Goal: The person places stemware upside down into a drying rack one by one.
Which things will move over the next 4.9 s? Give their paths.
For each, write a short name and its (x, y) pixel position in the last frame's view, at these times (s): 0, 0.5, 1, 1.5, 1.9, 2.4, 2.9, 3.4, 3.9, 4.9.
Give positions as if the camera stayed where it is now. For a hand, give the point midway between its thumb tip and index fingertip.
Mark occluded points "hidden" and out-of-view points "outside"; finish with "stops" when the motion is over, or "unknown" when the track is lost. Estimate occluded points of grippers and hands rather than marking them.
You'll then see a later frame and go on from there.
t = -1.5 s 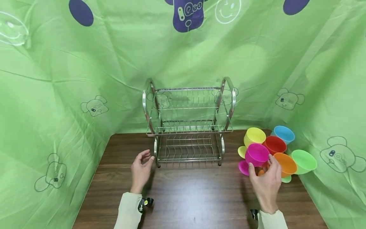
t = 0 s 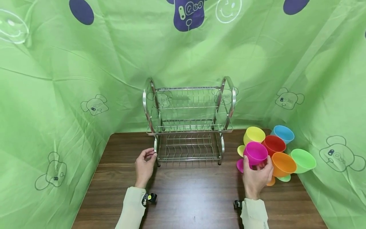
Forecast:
pink plastic goblet: (254, 156) (254, 155) (254, 154) (242, 157) (233, 159) (212, 167) (203, 175) (200, 177) (200, 180) (198, 165)
left hand: (153, 152) (153, 152) (153, 152) (151, 153) (155, 158) (174, 168) (187, 174) (191, 177) (192, 180) (183, 170)
right hand: (257, 157) (258, 156) (258, 155) (247, 159) (235, 161) (212, 168) (201, 179) (195, 182) (194, 185) (209, 171)

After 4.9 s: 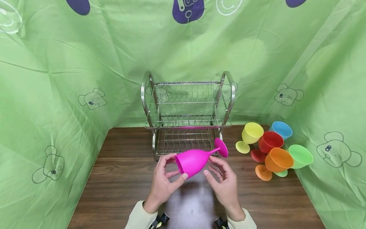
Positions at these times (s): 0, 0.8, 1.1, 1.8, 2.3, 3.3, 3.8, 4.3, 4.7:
pink plastic goblet: (197, 160) (203, 164) (203, 163) (203, 150) (195, 124) (169, 96) (165, 99) stops
left hand: (181, 165) (184, 168) (184, 168) (163, 159) (152, 155) (152, 150) stops
right hand: (207, 167) (208, 165) (209, 164) (210, 152) (200, 123) (169, 93) (164, 98) stops

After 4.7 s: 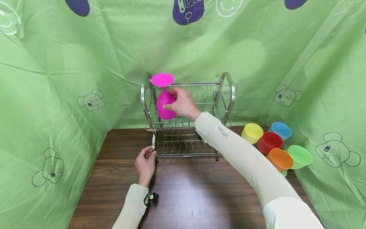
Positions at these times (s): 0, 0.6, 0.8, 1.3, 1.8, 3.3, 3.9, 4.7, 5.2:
orange plastic goblet: (281, 159) (281, 159) (281, 159) (281, 159) (281, 159) (279, 162) (277, 161) (271, 158) (252, 155)
right hand: (164, 100) (176, 96) (191, 101) (243, 123) (273, 146) (283, 163) (282, 164) (274, 161) (253, 157)

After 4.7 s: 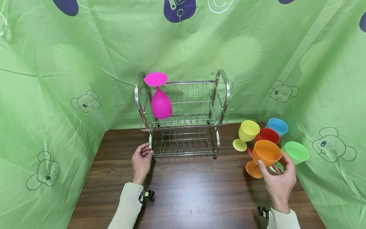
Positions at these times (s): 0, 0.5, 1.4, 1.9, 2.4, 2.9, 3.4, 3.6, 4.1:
orange plastic goblet: (265, 156) (245, 154) (200, 161) (189, 166) (191, 165) (190, 158) (190, 153) (189, 154) (196, 158)
left hand: (149, 148) (151, 149) (183, 162) (186, 166) (186, 165) (179, 161) (177, 160) (177, 162) (180, 163)
right hand: (271, 158) (249, 154) (196, 163) (186, 171) (189, 169) (197, 163) (201, 157) stops

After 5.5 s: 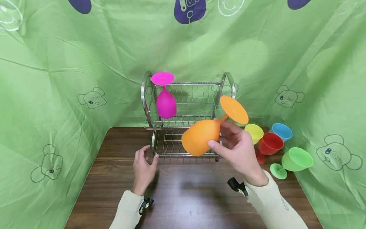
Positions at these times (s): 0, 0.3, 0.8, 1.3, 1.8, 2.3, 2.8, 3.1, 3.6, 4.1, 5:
orange plastic goblet: (206, 134) (201, 115) (194, 97) (191, 98) stops
right hand: (212, 133) (205, 114) (194, 93) (191, 96) (191, 96) (192, 96) (206, 92) (218, 101) (257, 120) (296, 146) (307, 163)

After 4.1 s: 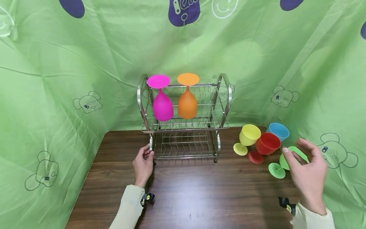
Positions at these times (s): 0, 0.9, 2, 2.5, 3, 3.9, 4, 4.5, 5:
green plastic goblet: (290, 160) (290, 160) (292, 160) (285, 156) (247, 153) (214, 172) (211, 173) (207, 172) (204, 168)
left hand: (149, 149) (149, 149) (149, 150) (150, 152) (163, 156) (198, 173) (199, 174) (197, 174) (192, 171)
right hand: (293, 145) (304, 161) (300, 161) (292, 158) (253, 155) (206, 176) (203, 177) (200, 177) (200, 174)

